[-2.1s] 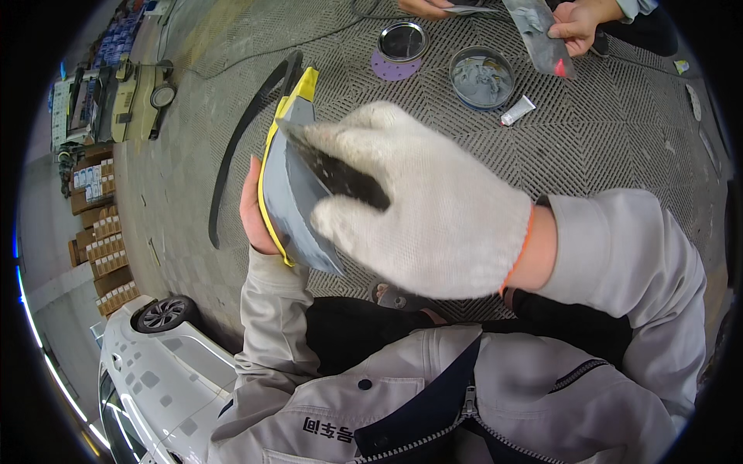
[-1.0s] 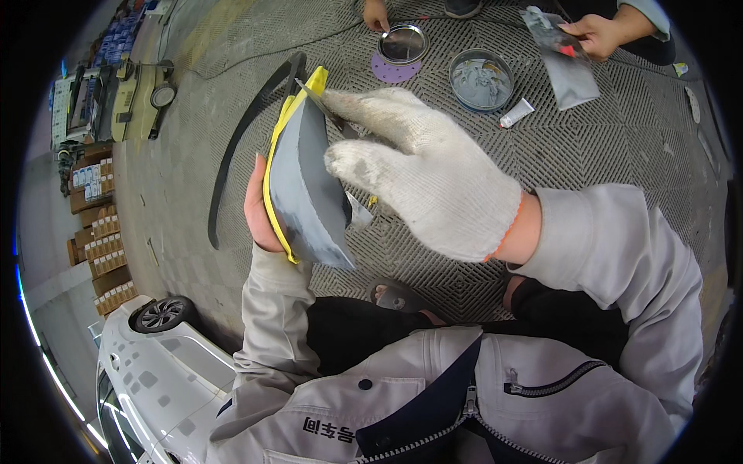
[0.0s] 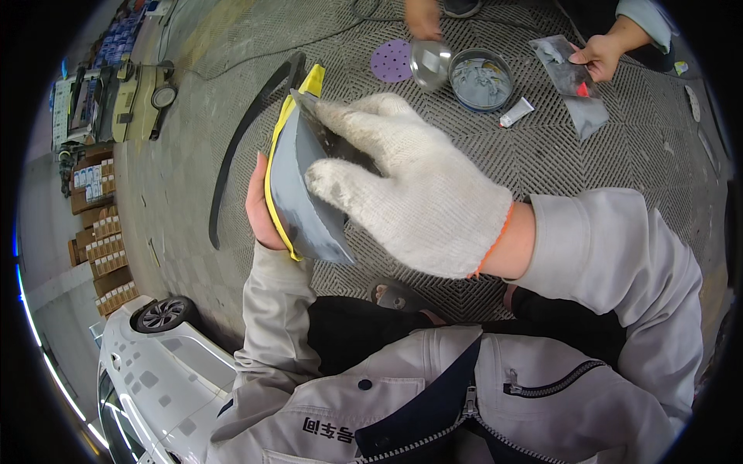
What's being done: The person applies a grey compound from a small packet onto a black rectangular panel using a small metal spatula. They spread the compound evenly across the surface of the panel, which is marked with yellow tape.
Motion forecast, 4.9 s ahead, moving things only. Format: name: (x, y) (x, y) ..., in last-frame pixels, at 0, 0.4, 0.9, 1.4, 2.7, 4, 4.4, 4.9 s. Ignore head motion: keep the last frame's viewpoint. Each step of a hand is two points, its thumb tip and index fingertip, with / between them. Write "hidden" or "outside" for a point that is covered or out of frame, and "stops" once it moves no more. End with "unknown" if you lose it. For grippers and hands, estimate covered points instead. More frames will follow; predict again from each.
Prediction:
flat metal spatula: (334, 137) (365, 153) (334, 142) (353, 126) (347, 126) (348, 174) (369, 233) (453, 236)
left hand: (256, 156)/(301, 131) (259, 156)/(303, 135) (259, 156)/(305, 129) (262, 155)/(306, 134) (262, 154)/(309, 129) (261, 154)/(308, 129) (270, 156)/(299, 136) (262, 150)/(290, 147)
right hand: (326, 178)/(324, 126) (345, 196)/(353, 121) (327, 188)/(323, 135) (349, 163)/(352, 113) (337, 159)/(336, 120) (348, 204)/(337, 143) (386, 283)/(344, 187) (468, 283)/(426, 194)

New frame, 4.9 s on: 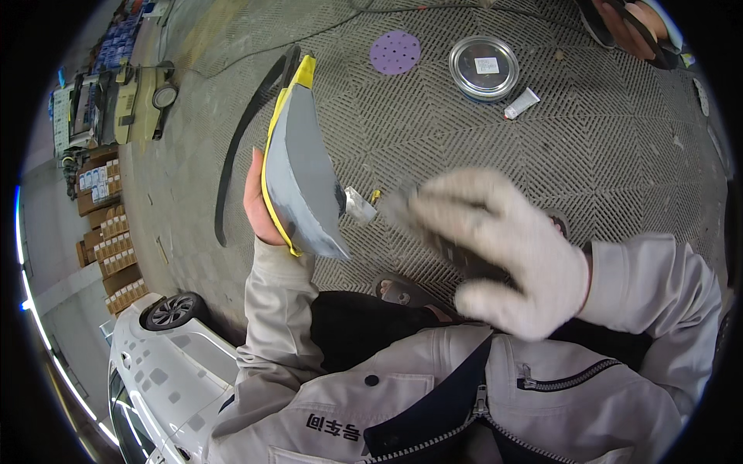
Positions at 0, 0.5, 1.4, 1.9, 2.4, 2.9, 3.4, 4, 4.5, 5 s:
flat metal spatula: (447, 246) (368, 111) (338, 127) (339, 125) (344, 173) (360, 226) (399, 280) (392, 161) (397, 219) (423, 208)
left hand: (257, 152)/(285, 147) (254, 150)/(297, 130) (262, 152)/(306, 126) (259, 153)/(305, 126) (258, 153)/(304, 125) (261, 152)/(296, 133) (269, 148)/(289, 141) stops
right hand: (462, 295)/(418, 201) (365, 138)/(348, 91) (335, 162)/(336, 103) (343, 164)/(345, 109) (346, 202)/(337, 132) (387, 274)/(345, 174) (434, 325)/(386, 236) (418, 201)/(382, 135) (438, 258)/(371, 184) (449, 257)/(386, 175)

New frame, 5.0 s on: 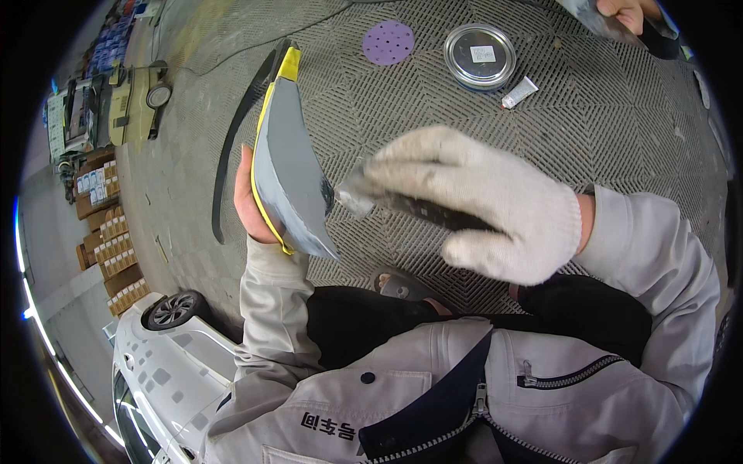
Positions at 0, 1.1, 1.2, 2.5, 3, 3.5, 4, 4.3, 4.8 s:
yellow-taped black panel with curved trim: (288, 166) (289, 169) (288, 168) (283, 174) (282, 178) (282, 179) (359, 170) (387, 170) (411, 185)
flat metal spatula: (412, 206) (401, 228) (405, 229) (392, 176) (357, 119) (393, 217) (460, 124) (496, 119) (509, 141)
left hand: (253, 152)/(278, 138) (252, 152)/(278, 139) (253, 152)/(278, 140) (256, 157)/(274, 149) (255, 160)/(271, 154) (251, 160)/(270, 154) (292, 145)/(331, 132) (324, 141)/(356, 134) (351, 153)/(384, 152)
right hand: (440, 258)/(373, 172) (457, 248)/(370, 198) (456, 247)/(373, 195) (440, 193)/(379, 161) (380, 128)/(340, 101) (439, 242)/(382, 201) (495, 178)/(453, 109) (509, 157)/(478, 99) (517, 172)/(489, 115)

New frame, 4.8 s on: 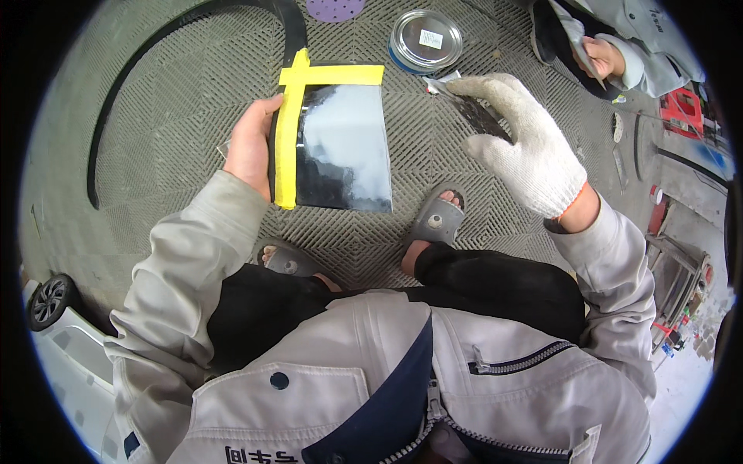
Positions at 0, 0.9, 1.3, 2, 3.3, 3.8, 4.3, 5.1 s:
yellow-taped black panel with curved trim: (334, 142) (363, 146) (365, 146) (364, 145) (365, 133) (369, 109) (369, 95) (365, 95)
flat metal spatula: (474, 114) (438, 116) (435, 114) (425, 123) (424, 158) (432, 186) (428, 234) (454, 158)
left hand: (279, 93)/(312, 101) (304, 100)/(337, 112) (306, 101)/(339, 115) (306, 100)/(341, 112) (307, 86)/(340, 96) (301, 60)/(336, 72) (298, 43)/(329, 55) (296, 42)/(329, 54)
right hand: (475, 142)/(459, 87) (430, 142)/(430, 100) (429, 136)/(429, 100) (429, 149)/(427, 107) (432, 189)/(415, 130) (440, 226)/(431, 153) (441, 275)/(439, 206) (473, 197)/(456, 126)

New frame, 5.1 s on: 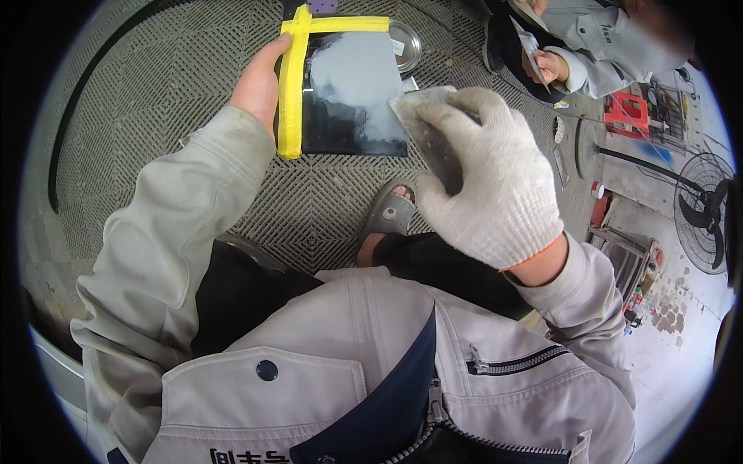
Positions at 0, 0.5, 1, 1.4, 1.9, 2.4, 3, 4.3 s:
yellow-taped black panel with curved trim: (344, 88) (344, 88) (342, 86) (316, 101) (257, 115) (249, 119) (247, 118) (240, 107)
flat metal spatula: (430, 139) (413, 187) (422, 167) (477, 148) (393, 60) (382, 62) (383, 100) (405, 205)
left hand: (291, 33)/(314, 49) (288, 33)/(312, 46) (288, 34)/(311, 48) (261, 44)/(294, 49) (214, 55)/(255, 54) (207, 54)/(250, 52) (204, 55)/(249, 52) (203, 47)/(247, 49)
right hand: (444, 171)/(433, 113) (429, 226)/(413, 165) (443, 207)/(429, 151) (478, 186)/(473, 118) (406, 93)/(385, 49) (396, 99)/(367, 55) (400, 150)/(379, 84) (437, 246)/(409, 189)

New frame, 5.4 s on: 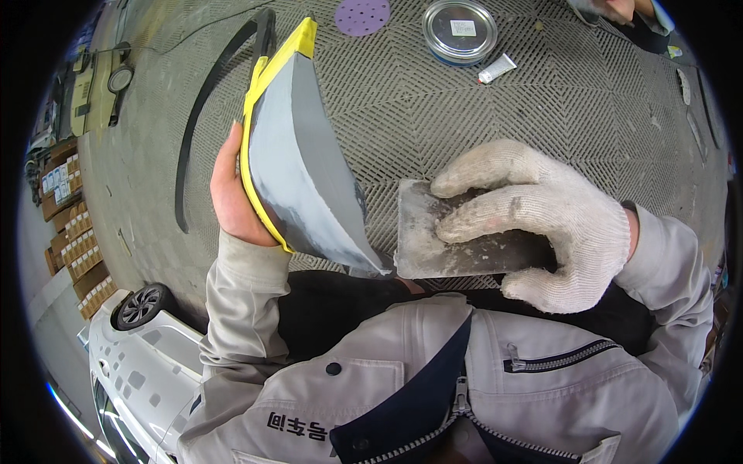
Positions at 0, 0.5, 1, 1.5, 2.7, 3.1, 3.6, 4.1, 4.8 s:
yellow-taped black panel with curved trim: (300, 162) (301, 164) (300, 163) (307, 158) (329, 157) (376, 179) (355, 188) (327, 199) (417, 169)
flat metal spatula: (464, 238) (460, 248) (454, 246) (459, 246) (491, 173) (500, 80) (449, 71) (403, 119) (461, 75)
left hand: (234, 130)/(278, 108) (236, 130)/(277, 108) (237, 128)/(277, 113) (244, 125)/(285, 108) (267, 125)/(308, 110) (316, 145)/(356, 138) (288, 158)/(333, 141) (261, 166)/(310, 154) (362, 138)/(389, 138)
right hand: (514, 287)/(453, 223) (505, 282)/(441, 238) (506, 274)/(440, 234) (520, 301)/(446, 236) (548, 201)/(482, 155) (513, 86)/(495, 70) (483, 103)/(474, 68) (450, 134)/(432, 110) (492, 87)/(479, 62)

